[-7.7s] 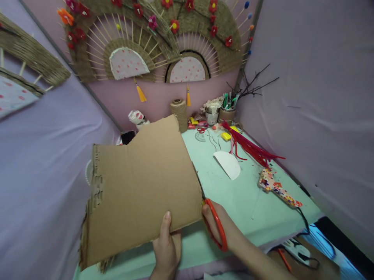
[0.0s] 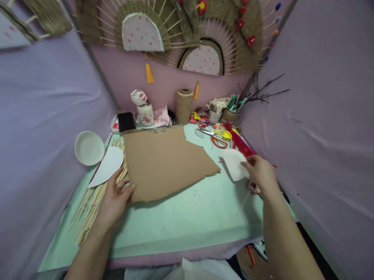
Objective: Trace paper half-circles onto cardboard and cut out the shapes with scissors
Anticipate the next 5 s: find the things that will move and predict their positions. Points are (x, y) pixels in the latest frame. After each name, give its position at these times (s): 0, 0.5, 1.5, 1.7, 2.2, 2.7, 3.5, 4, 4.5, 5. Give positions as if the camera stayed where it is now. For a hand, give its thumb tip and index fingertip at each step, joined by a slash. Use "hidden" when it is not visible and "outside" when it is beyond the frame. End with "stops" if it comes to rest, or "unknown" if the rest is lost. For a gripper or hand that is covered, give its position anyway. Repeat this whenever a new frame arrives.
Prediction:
brown cardboard sheet: (164, 163) (176, 167) (179, 167) stops
white paper half-circle: (235, 164) (177, 192) (178, 190) (177, 188) (174, 188) (179, 189) (178, 186) (167, 189) (163, 186) (163, 185)
left hand: (138, 183)/(124, 168) (140, 194)/(133, 179) (158, 210)/(162, 194) (155, 213)/(160, 204) (155, 214)/(161, 207) (167, 218)/(176, 208) (198, 215)/(189, 192) (189, 216)/(189, 198) (176, 207)/(176, 192) (177, 203)/(174, 189)
right hand: (244, 163)/(246, 161) (187, 175)/(185, 179) (189, 197)/(182, 187) (187, 195)/(181, 187) (185, 195)/(180, 187) (192, 193)/(184, 187) (192, 193)/(184, 185) (184, 195)/(174, 187) (178, 194)/(169, 185) (177, 193)/(170, 185)

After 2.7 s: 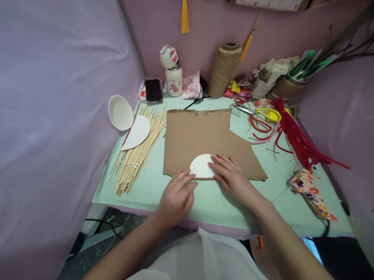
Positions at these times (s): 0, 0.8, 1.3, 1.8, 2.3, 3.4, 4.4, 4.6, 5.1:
white paper half-circle: (203, 166) (203, 164) (192, 164) (189, 160) (188, 160) (181, 157) (181, 156) (182, 157) (187, 158)
left hand: (190, 191)/(200, 184) (220, 195)/(214, 172) (211, 194)/(213, 178) (198, 182)/(200, 168) (199, 179)/(198, 166) (191, 174)/(190, 164) (189, 170)/(187, 162) (184, 164)/(186, 160) (184, 162)/(190, 156)
right hand: (216, 173)/(208, 166) (216, 173)/(208, 164) (208, 174)/(198, 164) (202, 171)/(193, 161) (201, 170)/(194, 161) (194, 168)/(191, 160) (194, 168)/(188, 158) (192, 168)/(188, 159) (199, 165)/(193, 160)

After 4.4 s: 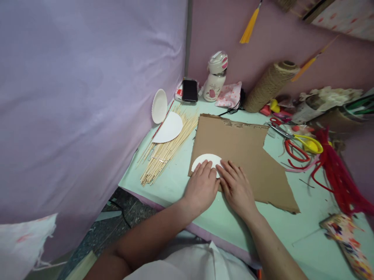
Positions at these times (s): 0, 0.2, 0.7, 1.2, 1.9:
white paper half-circle: (207, 162) (209, 163) (215, 165) (210, 163) (211, 162)
left hand: (217, 178)/(215, 169) (212, 171)/(214, 168) (213, 169)/(218, 164) (220, 172)/(222, 162) (219, 172)/(222, 162)
right hand: (221, 178)/(217, 166) (221, 177)/(216, 166) (229, 176)/(221, 169) (230, 177)/(222, 168) (235, 181)/(227, 176)

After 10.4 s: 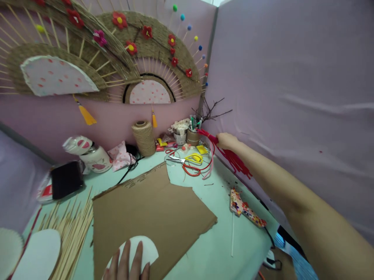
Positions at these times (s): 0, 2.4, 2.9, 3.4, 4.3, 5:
bunch of red pipe cleaners: (230, 156) (226, 170) stops
right hand: (216, 144)/(217, 141) (195, 134)/(192, 130) (198, 140)/(192, 137) (200, 139)/(196, 141) stops

